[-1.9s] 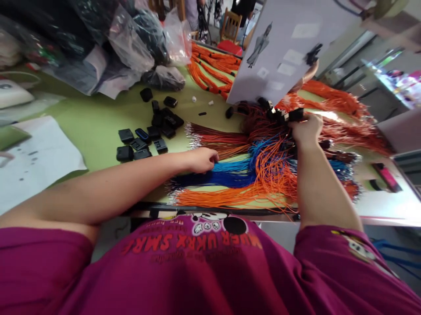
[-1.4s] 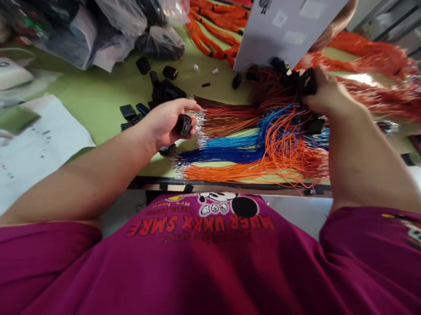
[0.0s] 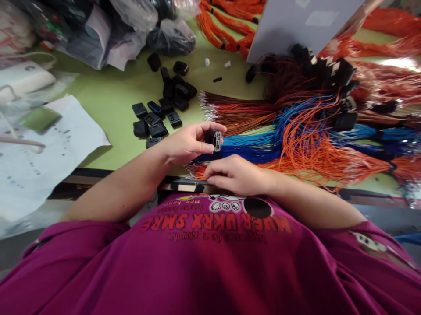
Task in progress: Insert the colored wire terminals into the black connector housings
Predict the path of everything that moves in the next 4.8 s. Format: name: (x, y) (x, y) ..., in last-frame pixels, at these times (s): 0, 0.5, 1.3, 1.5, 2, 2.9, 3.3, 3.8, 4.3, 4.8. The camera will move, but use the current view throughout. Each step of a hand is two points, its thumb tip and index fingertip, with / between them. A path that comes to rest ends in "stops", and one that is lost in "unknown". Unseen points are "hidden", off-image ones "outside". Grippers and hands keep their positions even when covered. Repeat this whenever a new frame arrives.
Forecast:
black connector housing: (214, 140) (216, 141) (215, 139) (214, 139) (215, 141) (215, 142) (215, 143) (214, 142) (215, 140) (210, 131)
orange wire with terminal: (253, 175) (271, 169) (273, 162) (274, 163) (271, 168) (271, 168) (269, 169) (269, 169) (270, 167) (258, 154)
left hand: (217, 151)/(224, 131) (218, 149)/(223, 131) (220, 152)/(219, 131) (220, 153)/(218, 132) (221, 150)/(219, 134) (221, 155)/(221, 138) (221, 157)/(222, 141) (221, 155)/(221, 138) (222, 153)/(220, 135) (216, 145)/(216, 124)
right hand: (210, 178)/(203, 183) (231, 154)/(221, 155) (232, 150)/(231, 157) (231, 150)/(231, 157) (228, 151)/(225, 157) (227, 154)/(225, 158) (226, 155)/(225, 160) (227, 153)/(226, 159) (225, 151)/(225, 156) (234, 142)/(232, 150)

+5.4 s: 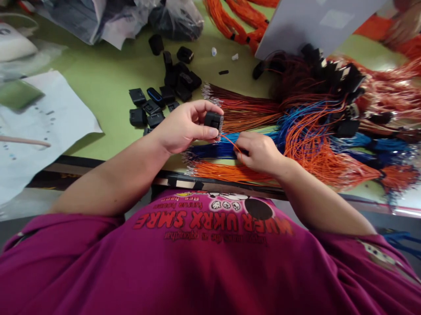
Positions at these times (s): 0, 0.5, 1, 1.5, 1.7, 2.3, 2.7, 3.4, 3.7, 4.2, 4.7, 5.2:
black connector housing: (213, 123) (219, 136) (217, 135) (221, 137) (220, 137) (221, 136) (222, 139) (221, 141) (221, 139) (219, 136) (217, 143) (216, 143)
orange wire with terminal: (253, 162) (249, 165) (249, 169) (242, 160) (237, 159) (237, 158) (232, 160) (228, 161) (229, 161) (229, 163) (221, 163) (221, 163)
dark blue wire with terminal: hidden (266, 128) (262, 148) (259, 154) (261, 155) (262, 154) (256, 158) (252, 160) (253, 158) (255, 152) (248, 155) (248, 156)
left hand: (219, 135)/(220, 115) (224, 151)/(227, 128) (224, 145)/(228, 130) (225, 145)/(229, 130) (226, 144)/(228, 129) (225, 144)/(228, 128) (230, 146)/(227, 134) (229, 150)/(227, 137) (230, 149)/(227, 135) (226, 149)/(225, 132) (223, 155)/(225, 141) (223, 154)/(224, 140)
right hand: (240, 151)/(239, 154) (264, 133)/(259, 130) (231, 143)/(221, 142) (238, 148)/(229, 148) (238, 149)/(234, 151) (239, 149)/(234, 149) (233, 153)/(233, 159) (229, 153)/(227, 158) (230, 151)/(228, 155) (239, 144)/(235, 150) (248, 130)/(247, 134) (256, 137)/(249, 136)

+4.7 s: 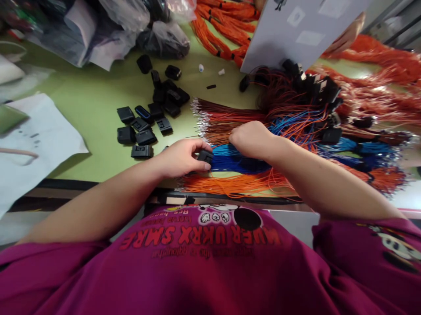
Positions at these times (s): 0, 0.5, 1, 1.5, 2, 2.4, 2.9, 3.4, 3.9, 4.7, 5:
black connector housing: (205, 157) (205, 157) (222, 137) (221, 135) (221, 137) (220, 139) (218, 140) (217, 139) (217, 139) (216, 133) (210, 127)
orange wire with terminal: (210, 177) (211, 177) (237, 170) (243, 166) (241, 168) (238, 173) (237, 173) (235, 173) (234, 171) (234, 167) (233, 159)
dark blue wire with terminal: (237, 168) (237, 168) (248, 158) hidden hidden hidden hidden hidden hidden hidden (241, 148)
light blue wire with terminal: hidden (244, 147) (256, 142) (249, 145) (248, 149) (247, 152) (244, 152) (245, 152) (244, 152) (245, 145) (243, 136)
left hand: (212, 169)/(213, 154) (211, 168)/(213, 154) (226, 148)/(232, 133) (225, 140)/(226, 127) (227, 143)/(226, 130) (226, 147)/(223, 134) (226, 148)/(223, 134) (225, 147)/(222, 132) (227, 149)/(222, 134) (225, 143)/(220, 127) (219, 137)/(215, 121)
right hand: (237, 141)/(237, 145) (244, 148)/(238, 147) (238, 141)/(234, 140) (239, 141)/(233, 146) (234, 145)/(235, 152) (229, 149)/(230, 154) (227, 150)/(226, 155) (227, 149)/(226, 154) (226, 148)/(225, 153) (226, 142)/(226, 146) (237, 131)/(231, 134)

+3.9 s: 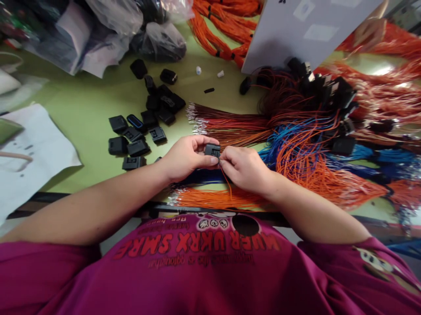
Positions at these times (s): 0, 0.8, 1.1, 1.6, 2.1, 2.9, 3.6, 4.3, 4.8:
black connector housing: (212, 151) (211, 145) (203, 137) (207, 143) (212, 142) stops
orange wire with terminal: (230, 187) (230, 182) (228, 173) (229, 176) (236, 174) (235, 173) (235, 174) stops
light blue wire with terminal: (241, 164) (242, 158) (241, 146) (242, 152) (239, 155) (230, 155) hidden hidden hidden
brown wire with terminal: hidden hidden hidden (238, 136) (242, 138) (240, 145) (240, 145) (239, 148) (238, 148)
left hand: (221, 163)/(218, 145) (219, 156)/(215, 137) (213, 149)/(210, 130) (213, 152)/(212, 136) (218, 145)/(219, 132) (216, 146)/(218, 131) (217, 147)/(217, 135) (219, 148)/(215, 135) (221, 149)/(217, 135)
right hand: (222, 160)/(221, 166) (222, 154)/(222, 157) (235, 140)/(229, 143) (233, 135)/(230, 139) (229, 139)/(225, 144) (230, 146)/(224, 149) (227, 144)/(231, 153) (224, 149)/(222, 152) (226, 149)/(224, 155)

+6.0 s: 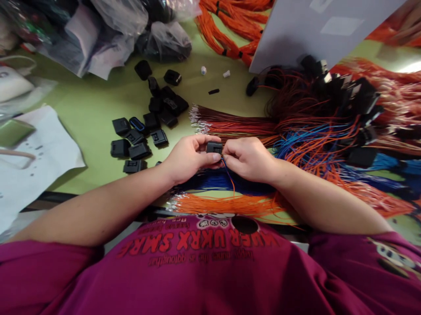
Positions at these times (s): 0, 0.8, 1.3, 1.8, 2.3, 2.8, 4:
black connector housing: (214, 148) (215, 147) (213, 143) (212, 148) (209, 152) (208, 150) (219, 135)
orange wire with terminal: (234, 186) (234, 185) (236, 181) (233, 183) (227, 189) (227, 187) (242, 174)
brown wire with terminal: (240, 157) (240, 156) (241, 152) (243, 153) (248, 156) (246, 152) (235, 143)
red wire with terminal: hidden hidden hidden hidden hidden (248, 125) (249, 137)
left hand: (224, 158)/(220, 142) (224, 155)/(220, 140) (223, 151)/(218, 137) (221, 154)/(218, 141) (216, 163)/(216, 148) (216, 160)/(217, 146) (222, 139)/(227, 125)
right hand: (225, 156)/(227, 163) (227, 153)/(227, 159) (229, 149)/(227, 155) (232, 163)/(238, 167) (236, 135)/(236, 137) (246, 131)/(241, 130) (239, 137)/(237, 143)

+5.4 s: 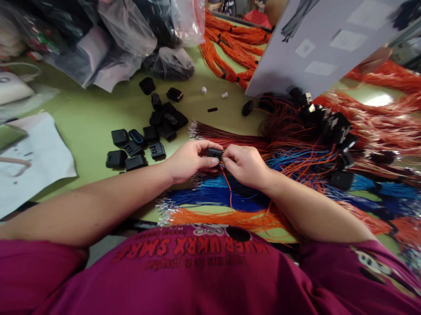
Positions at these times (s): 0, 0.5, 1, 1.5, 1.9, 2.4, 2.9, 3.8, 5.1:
red wire with terminal: (242, 161) (243, 162) (242, 162) (243, 158) (240, 162) (240, 164) (241, 164) (236, 164) (228, 162)
dark brown wire with terminal: hidden hidden hidden hidden hidden hidden (237, 142) (239, 158) (236, 155)
right hand: (226, 158)/(225, 163) (225, 158)/(224, 164) (224, 159)/(223, 164) (228, 158)/(228, 165) (235, 143)/(231, 145) (236, 145)/(234, 146) (236, 145)/(236, 147) (228, 160)/(223, 162) (229, 158)/(230, 162)

